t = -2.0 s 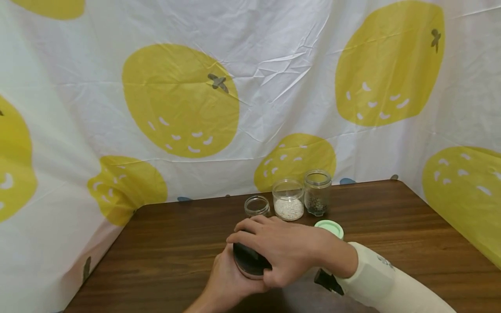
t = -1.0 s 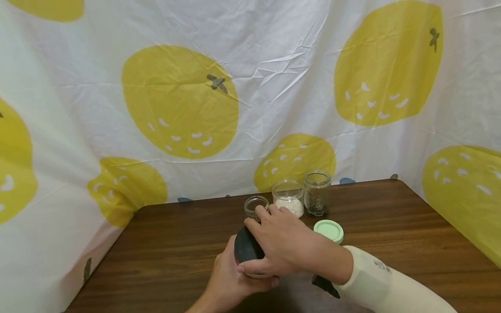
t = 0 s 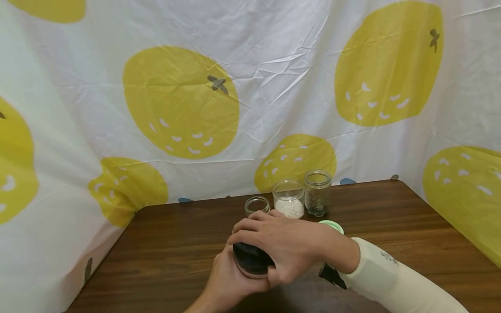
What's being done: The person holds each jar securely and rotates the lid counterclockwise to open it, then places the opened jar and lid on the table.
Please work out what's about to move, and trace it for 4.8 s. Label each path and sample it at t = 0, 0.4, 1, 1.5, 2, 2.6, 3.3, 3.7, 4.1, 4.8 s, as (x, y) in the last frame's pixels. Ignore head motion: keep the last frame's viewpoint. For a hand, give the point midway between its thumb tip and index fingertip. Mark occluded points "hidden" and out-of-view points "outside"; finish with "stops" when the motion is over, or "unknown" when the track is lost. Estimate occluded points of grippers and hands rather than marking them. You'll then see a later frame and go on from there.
black jar lid: (254, 256) (253, 254) (251, 245) (252, 250) (255, 255) (257, 257) (256, 246) (257, 249) (261, 257) (266, 261)
clear jar of coffee beans: (254, 274) (252, 272) (254, 272) (251, 272) (254, 274) (257, 276) (260, 275) (260, 275) (261, 278) (266, 281)
right hand: (244, 251) (231, 243) (238, 237) (239, 240) (243, 247) (243, 250) (246, 238) (250, 242) (254, 248) (258, 259)

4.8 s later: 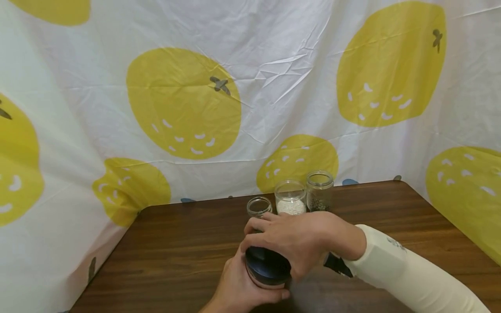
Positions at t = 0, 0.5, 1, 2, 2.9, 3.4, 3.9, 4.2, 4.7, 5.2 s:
black jar lid: (268, 261) (271, 265) (259, 251) (260, 258) (269, 265) (259, 249) (261, 254) (262, 258) (267, 255) (269, 256)
right hand: (260, 258) (264, 258) (241, 242) (246, 250) (260, 262) (240, 236) (249, 247) (252, 252) (256, 254) (259, 254)

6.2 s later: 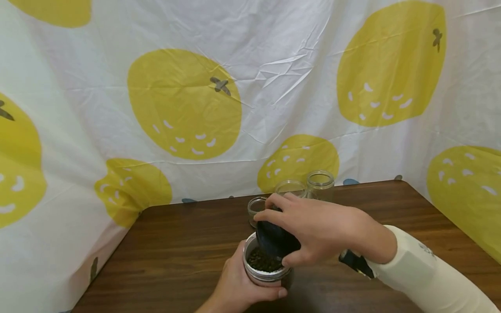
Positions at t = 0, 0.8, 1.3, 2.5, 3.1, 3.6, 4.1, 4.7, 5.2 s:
black jar lid: (278, 239) (316, 208) (341, 206) (363, 226) stops
right hand: (264, 233) (301, 205) (315, 200) (342, 214) (341, 218) (342, 219) unknown

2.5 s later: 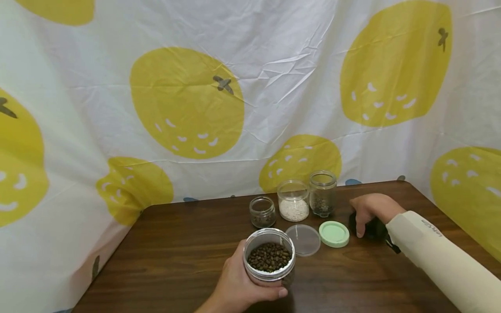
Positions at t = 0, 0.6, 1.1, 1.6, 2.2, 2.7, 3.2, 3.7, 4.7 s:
clear jar of coffee beans: (270, 260) (271, 260) (272, 260) (269, 258) (272, 258) (273, 259) (277, 252) (287, 232) (340, 171)

